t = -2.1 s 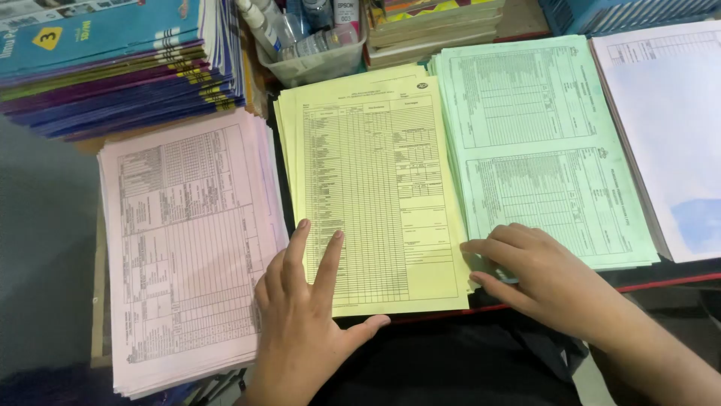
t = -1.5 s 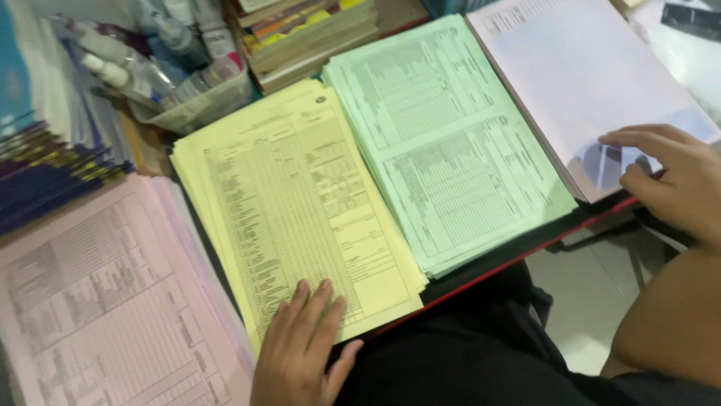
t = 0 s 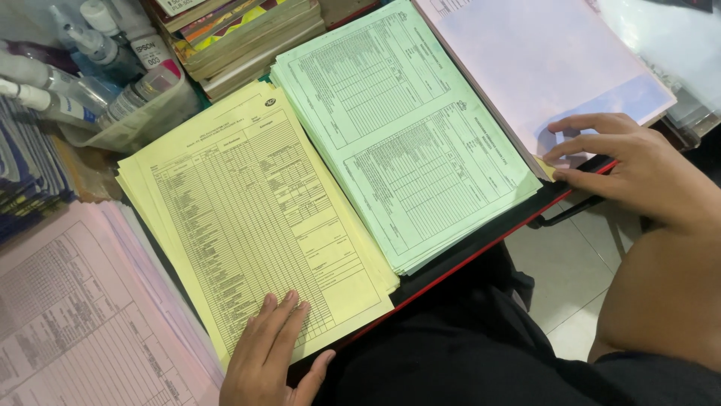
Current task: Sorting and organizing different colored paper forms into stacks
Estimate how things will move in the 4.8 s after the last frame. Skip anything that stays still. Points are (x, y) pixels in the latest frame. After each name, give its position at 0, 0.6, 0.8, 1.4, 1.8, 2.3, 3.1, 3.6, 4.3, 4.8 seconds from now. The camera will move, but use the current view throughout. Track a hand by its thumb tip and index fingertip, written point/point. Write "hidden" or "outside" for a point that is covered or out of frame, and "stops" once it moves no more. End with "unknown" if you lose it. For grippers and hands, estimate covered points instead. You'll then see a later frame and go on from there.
pink sheet with blue stain: (539, 59) (519, 79) (404, 135) (244, 276) (66, 373) outside (66, 404) (74, 400) (59, 376) (59, 376)
left hand: (331, 350)/(307, 307) (332, 342)/(300, 300) (337, 350)/(301, 303) outside outside outside outside outside outside (340, 346)/(332, 340)
right hand: (559, 174)/(547, 167) (556, 142)/(554, 166) (427, 259)/(432, 259) outside (314, 357)/(277, 341) (311, 353)/(272, 336) (313, 357)/(278, 345) (309, 359)/(272, 344) (303, 371)/(277, 370) (524, 103)/(526, 72)

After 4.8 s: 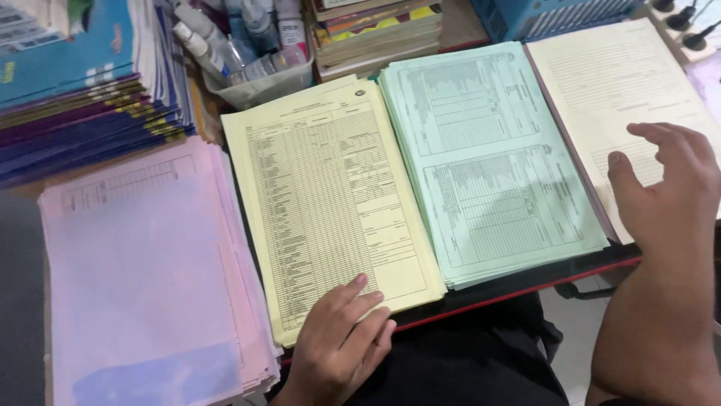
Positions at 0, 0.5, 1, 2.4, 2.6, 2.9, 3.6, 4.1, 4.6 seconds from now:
left hand: (391, 321)/(386, 313) (387, 310)/(380, 293) stops
right hand: (619, 156)/(630, 128) (588, 169)/(609, 148) (679, 159)/(708, 139) (695, 174)/outside (688, 174)/outside (688, 174)/outside (644, 248)/(597, 227) (638, 240)/(603, 237) (639, 238)/(607, 234)

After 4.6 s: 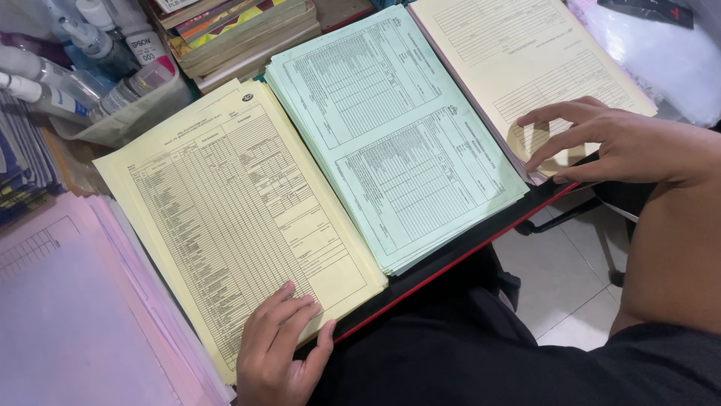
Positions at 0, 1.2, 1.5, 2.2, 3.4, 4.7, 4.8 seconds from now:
yellow form with two tables: (527, 62) (527, 62) (527, 62) (527, 62) (527, 62) (505, 60) (483, 94)
right hand: (553, 176)/(527, 179) (551, 179)/(527, 178) (552, 179)/(530, 176) (552, 176)/(530, 174) (551, 178)/(535, 181) (573, 123)/(585, 116) (511, 152)/(532, 142)

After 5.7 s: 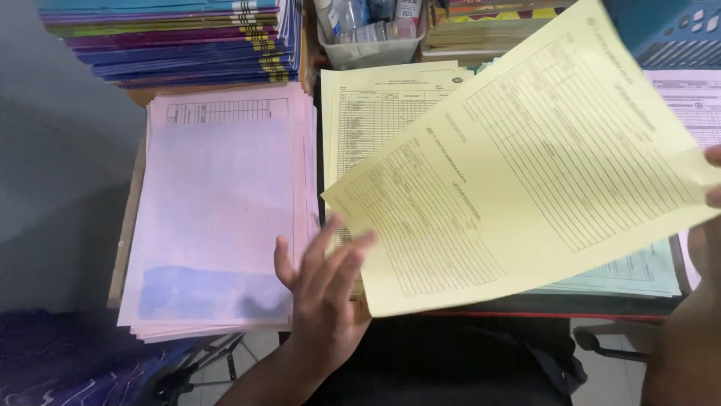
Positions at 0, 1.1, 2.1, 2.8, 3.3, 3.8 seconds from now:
yellow form with two tables: (518, 186) (403, 181) (405, 183) (411, 174) stops
left hand: (357, 261)/(352, 253) (415, 298)/(417, 267) (430, 294)/(408, 252) (442, 304)/(398, 227) (450, 303)/(448, 280) (439, 293)/(441, 269)
right hand: (711, 208)/(707, 207) (459, 112)/(453, 76) (447, 88)/(440, 50) (465, 222)/(448, 181) (708, 219)/(711, 201) outside/(678, 255)

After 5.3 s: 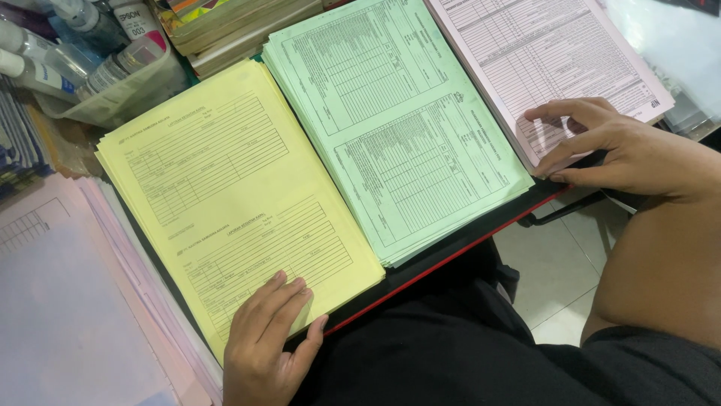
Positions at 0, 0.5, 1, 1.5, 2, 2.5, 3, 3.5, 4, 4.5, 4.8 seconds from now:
pink printed checklist form: (543, 56) (543, 56) (546, 55) (454, 87) (336, 172) (127, 328) outside (32, 381) (48, 367) (40, 364) (39, 355)
left hand: (322, 315)/(309, 295) (320, 315)/(308, 293) (320, 314)/(305, 293) (320, 330)/(297, 307) (154, 373)/(123, 376) outside outside outside outside outside outside/(122, 397)
right hand: (560, 177)/(535, 180) (559, 173)/(541, 176) (560, 142)/(558, 139) (446, 200)/(449, 195) (517, 243)/(484, 232) (284, 299)/(256, 228) (295, 318)/(250, 295) (286, 319)/(254, 296) (288, 320)/(257, 296) (287, 321)/(258, 298) (287, 314)/(260, 297)

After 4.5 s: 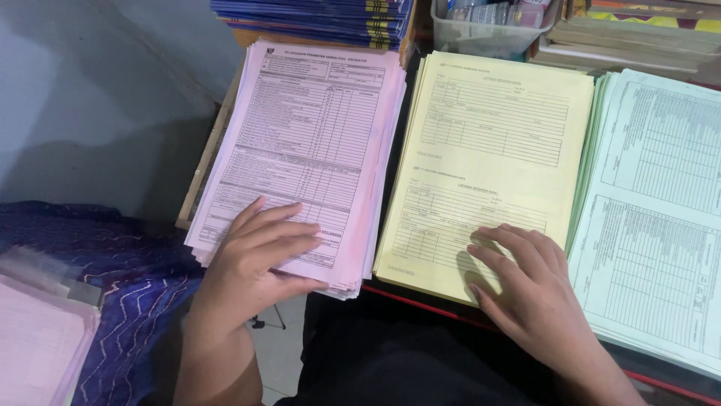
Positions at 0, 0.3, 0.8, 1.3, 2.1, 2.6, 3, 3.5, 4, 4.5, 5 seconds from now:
left hand: (324, 288)/(315, 244) (347, 305)/(335, 228) (490, 323)/(491, 301) (488, 309)/(496, 284) (487, 312)/(498, 284) (486, 312)/(495, 282) (486, 311)/(495, 282) (486, 310)/(495, 280) (487, 310)/(495, 281) (487, 311)/(494, 280) (484, 311)/(487, 283)
right hand: (471, 285)/(470, 251) (472, 280)/(472, 252) (529, 315)/(528, 302) outside outside outside outside outside outside outside outside

